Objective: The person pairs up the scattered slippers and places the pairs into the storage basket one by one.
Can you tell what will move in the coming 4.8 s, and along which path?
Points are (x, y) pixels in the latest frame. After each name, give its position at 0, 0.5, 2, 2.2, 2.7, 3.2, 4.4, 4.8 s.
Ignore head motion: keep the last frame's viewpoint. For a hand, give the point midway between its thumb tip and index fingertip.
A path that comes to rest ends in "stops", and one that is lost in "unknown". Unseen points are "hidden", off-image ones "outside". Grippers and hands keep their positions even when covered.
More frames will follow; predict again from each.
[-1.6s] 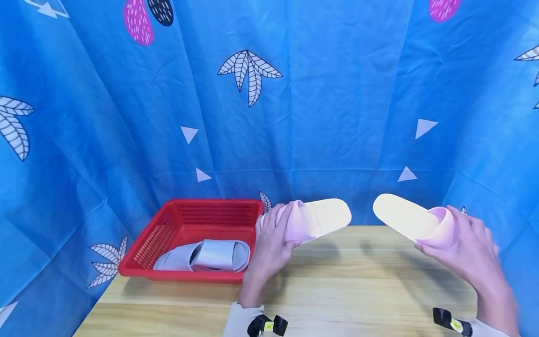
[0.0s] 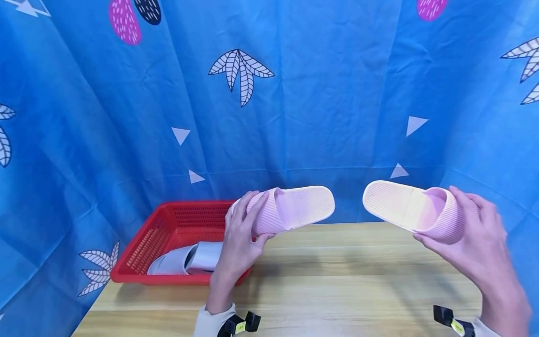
pink slipper: (287, 210) (292, 210) (300, 217) (302, 218) (306, 220) (310, 223) (315, 228) (318, 230)
pink slipper: (417, 211) (411, 212) (386, 219) (382, 220) (373, 221) (365, 224) (355, 228) (351, 232)
left hand: (267, 217) (270, 219) (279, 223) (280, 224) (285, 226) (290, 229) (299, 233) (303, 234)
right hand: (434, 217) (425, 218) (399, 222) (395, 222) (386, 223) (378, 226) (361, 231) (350, 232)

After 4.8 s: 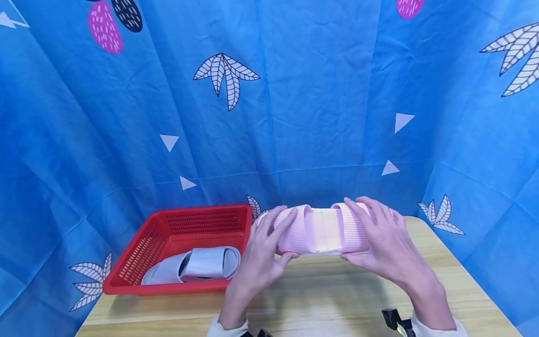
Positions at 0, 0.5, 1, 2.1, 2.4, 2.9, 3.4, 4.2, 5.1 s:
pink slipper: (309, 230) (305, 232) (306, 233) (310, 236) (306, 239) (297, 240) (301, 232) (291, 229) (263, 220)
pink slipper: (342, 230) (333, 233) (334, 235) (333, 239) (328, 242) (318, 244) (323, 239) (311, 237) (284, 228)
left hand: (294, 235) (296, 236) (296, 238) (302, 239) (300, 242) (289, 243) (251, 246) (185, 273) (176, 289)
right hand: (341, 230) (330, 236) (333, 238) (330, 241) (327, 244) (317, 245) (320, 240) (309, 237) (281, 229)

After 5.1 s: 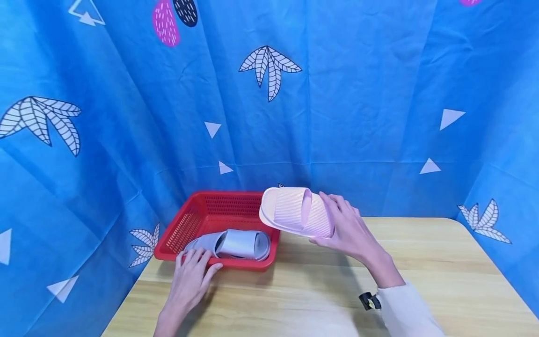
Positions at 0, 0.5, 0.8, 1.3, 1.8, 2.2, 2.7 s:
pink slipper: (296, 208) (269, 204) (257, 202) (237, 205) (229, 211) (226, 215) (224, 221)
pink slipper: (315, 217) (288, 212) (275, 209) (254, 210) (243, 214) (237, 217) (236, 222)
right hand: (312, 217) (286, 210) (273, 209) (252, 211) (240, 213) (234, 217) (233, 227)

